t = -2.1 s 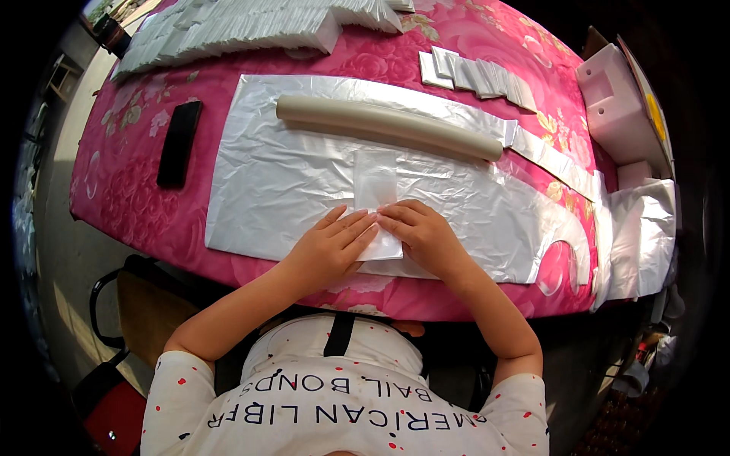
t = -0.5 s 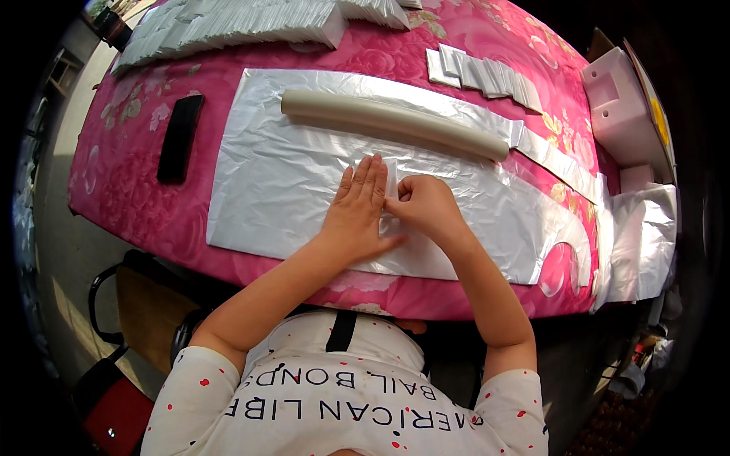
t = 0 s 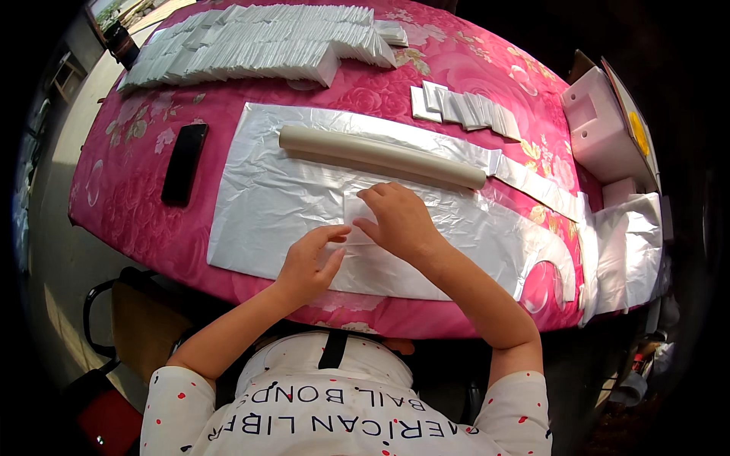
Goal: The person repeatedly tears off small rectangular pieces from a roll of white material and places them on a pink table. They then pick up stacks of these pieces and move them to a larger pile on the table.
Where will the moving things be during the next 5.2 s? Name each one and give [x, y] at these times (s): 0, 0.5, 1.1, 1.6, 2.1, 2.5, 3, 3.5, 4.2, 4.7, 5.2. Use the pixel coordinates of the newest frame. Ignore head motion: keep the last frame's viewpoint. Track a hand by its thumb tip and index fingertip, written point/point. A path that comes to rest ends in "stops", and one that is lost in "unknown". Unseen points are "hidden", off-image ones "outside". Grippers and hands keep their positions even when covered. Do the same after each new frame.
beige plastic tube: [384, 153] [384, 153] [384, 153] [384, 153] [374, 209] [366, 218] [428, 237] [446, 245] stops
folded white plastic bag: [358, 214] [414, 176] [467, 140] [525, 137] stops
white plastic bag: [302, 199] [302, 199] [302, 199] [302, 199] [302, 199] [302, 199] [302, 199] [469, 235] [514, 235] [481, 236] [463, 227]
left hand: [345, 261]/[339, 233] [275, 314]/[285, 314] [298, 314]/[303, 302] [305, 315]/[311, 304] [342, 300]/[358, 282] [377, 284]/[389, 234] [423, 289]/[432, 225] [440, 292]/[454, 236] [469, 286]/[473, 249] [448, 271]/[446, 264] [440, 270]/[438, 266]
right hand: [362, 227]/[368, 202] [256, 307]/[254, 265] [483, 143]/[480, 142] [490, 131]/[498, 118] [414, 260]/[415, 225] [465, 198]/[476, 184] [440, 276]/[445, 246] [551, 261]/[552, 260] [491, 280]/[500, 280] [472, 275]/[491, 248] [566, 258]/[563, 255]

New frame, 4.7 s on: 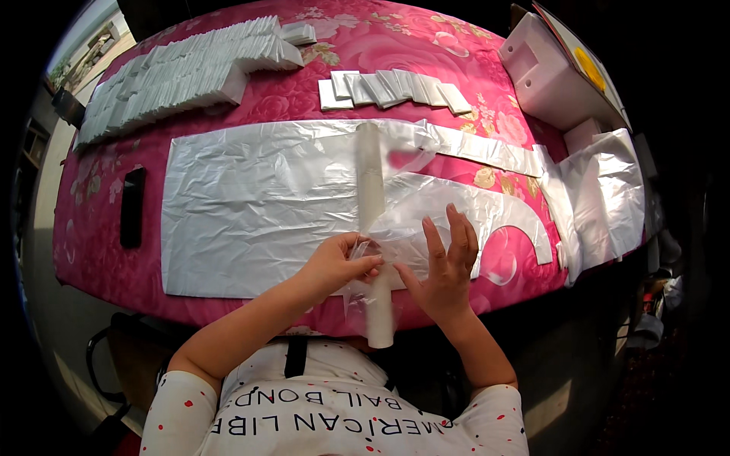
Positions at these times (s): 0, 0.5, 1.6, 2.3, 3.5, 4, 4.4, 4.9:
beige plastic tube: [373, 228] [373, 228] [380, 234] [380, 237] [380, 237] [380, 237] [365, 238] [236, 235]
white plastic bag: [382, 217] [383, 210] [323, 207] [323, 207] [296, 200] [295, 196] [318, 215] [244, 210]
left hand: [380, 259]/[381, 252] [374, 260]/[376, 255] [223, 232]/[230, 209] [363, 266]/[363, 225] [369, 260]/[365, 225] [354, 143]/[359, 138] [321, 143]/[330, 142] [188, 283]/[195, 273]
right hand: [407, 259]/[416, 226] [532, 217]/[528, 214] [377, 335]/[390, 335] [385, 245]/[405, 234] [272, 251]/[252, 239] [395, 269]/[394, 236] [365, 285]/[358, 240] [254, 264]/[236, 233]

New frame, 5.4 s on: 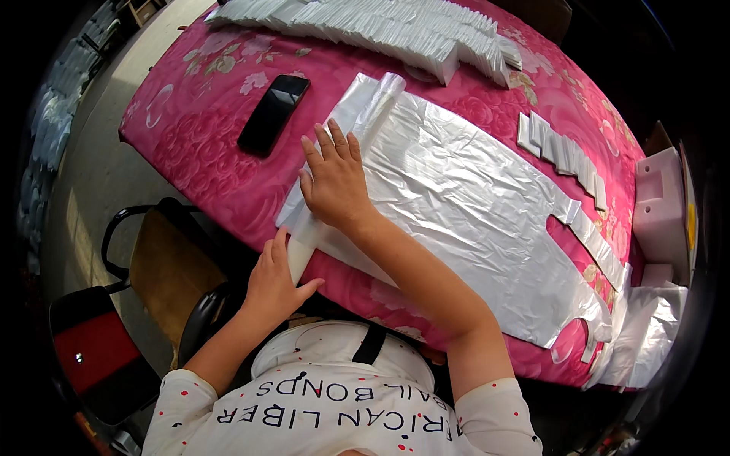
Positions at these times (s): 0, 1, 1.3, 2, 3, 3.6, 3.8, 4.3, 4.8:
beige plastic tube: [336, 177] [385, 221] [379, 238] [349, 274] [423, 272] [448, 261] [448, 261] [551, 240] [473, 254]
white plastic bag: [348, 154] [403, 185] [399, 204] [382, 240] [456, 233] [469, 214] [458, 220] [455, 231] [449, 222]
left hand: [312, 278]/[283, 227] [337, 261]/[357, 273] [335, 282]/[350, 294] [315, 316]/[333, 319] [395, 280]/[414, 251] [403, 338]/[433, 289] [405, 346]/[432, 299] [406, 353]/[439, 309] [404, 327]/[431, 314]
right hand: [306, 176]/[312, 140] [372, 203]/[388, 193] [358, 231]/[377, 217] [436, 185]/[434, 192] [523, 184]/[518, 188] [511, 176]/[510, 175] [480, 220]/[486, 198] [542, 255]/[556, 230] [475, 268]/[476, 241]

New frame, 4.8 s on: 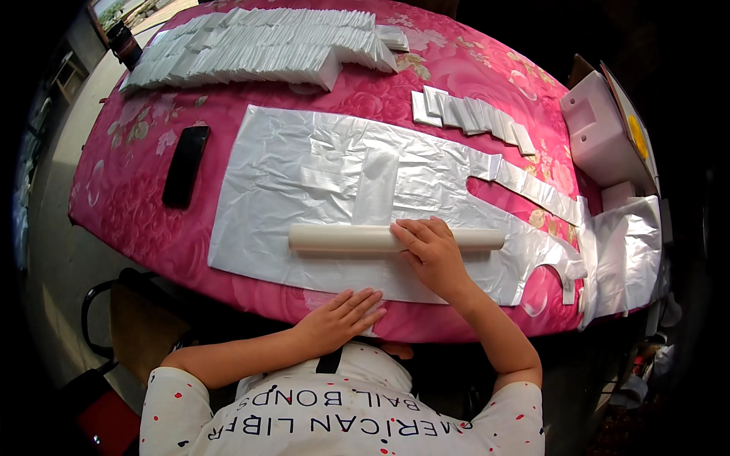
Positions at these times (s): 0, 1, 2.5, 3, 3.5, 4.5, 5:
beige plastic tube: [396, 239] [406, 166] stops
white plastic bag: [372, 217] [369, 242] [374, 218] [371, 238] [371, 224] [380, 232] [359, 235]
left hand: [358, 328]/[380, 308] [341, 325]/[362, 312] [365, 259]/[369, 220] [351, 278]/[368, 259] [356, 238]/[341, 197] [390, 263]/[373, 201] [307, 330]/[317, 327]
right hand: [406, 252]/[394, 226] [382, 295]/[361, 271] [388, 244]/[378, 219] [389, 265]/[372, 254] [385, 233]/[388, 243] [391, 257]/[406, 252] [323, 245]/[335, 202]

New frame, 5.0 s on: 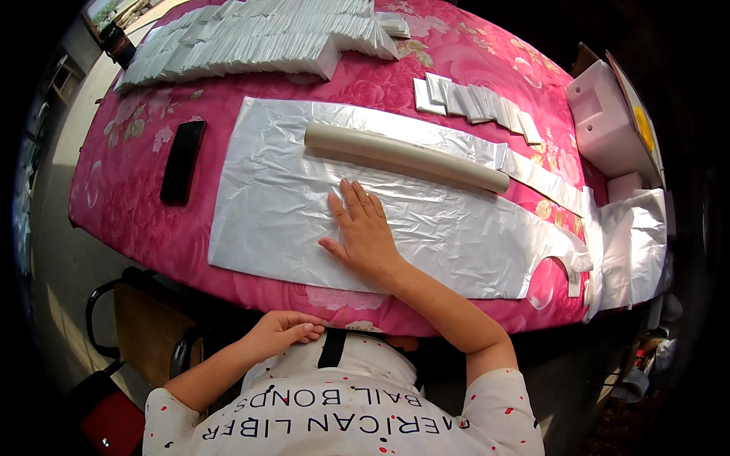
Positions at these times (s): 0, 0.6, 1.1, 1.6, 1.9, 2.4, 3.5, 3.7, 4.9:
beige plastic tube: [408, 155] [408, 155] [408, 155] [398, 159] [410, 207] [424, 235] [445, 237] [445, 237] [450, 249]
white plastic bag: [359, 228] [308, 318] [533, 137] [541, 139] stops
white plastic bag: [405, 211] [405, 211] [405, 211] [405, 211] [405, 211] [405, 211] [463, 229] [451, 230] [405, 196]
left hand: [310, 326]/[320, 323] [301, 327]/[301, 316] [308, 330]/[314, 319] [319, 322]/[327, 309] [365, 303]/[376, 267] [426, 296]/[439, 249] [464, 280]/[461, 258] [419, 264]/[420, 267] [434, 239]/[446, 206]
right hand: [323, 239]/[334, 195] [325, 316]/[328, 308] [541, 137]/[541, 134] [459, 181]/[460, 160] [439, 272]/[446, 246] [524, 248]/[538, 229] [452, 294]/[462, 287] [422, 325]/[434, 317] [429, 340]/[436, 337]

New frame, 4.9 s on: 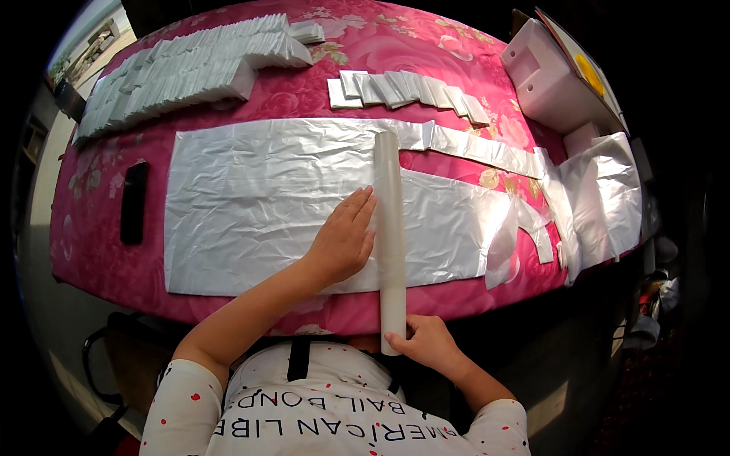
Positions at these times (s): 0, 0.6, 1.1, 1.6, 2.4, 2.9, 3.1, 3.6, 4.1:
beige plastic tube: [390, 239] [386, 240] [386, 240] [386, 240] [386, 240] [381, 241] [322, 231] [212, 236] [194, 247]
white plastic bag: [336, 199] [336, 199] [358, 192] [349, 184] [280, 198] [311, 221] [291, 208] [209, 209] [193, 204]
left hand: [369, 233]/[374, 197] [368, 237]/[367, 200] [363, 237]/[363, 200] [373, 238]/[372, 202] [345, 138]/[358, 141] [287, 149]/[321, 163] [197, 191]/[234, 200] [167, 318]/[184, 308] [217, 332]/[198, 295]
right hand: [387, 335]/[398, 331] [395, 158]/[381, 170] [513, 135]/[504, 120] [356, 66]/[337, 62] [360, 254]/[349, 222] [389, 280]/[382, 237] [292, 326]/[272, 292] [211, 248]/[198, 222] [181, 224]/[203, 171]

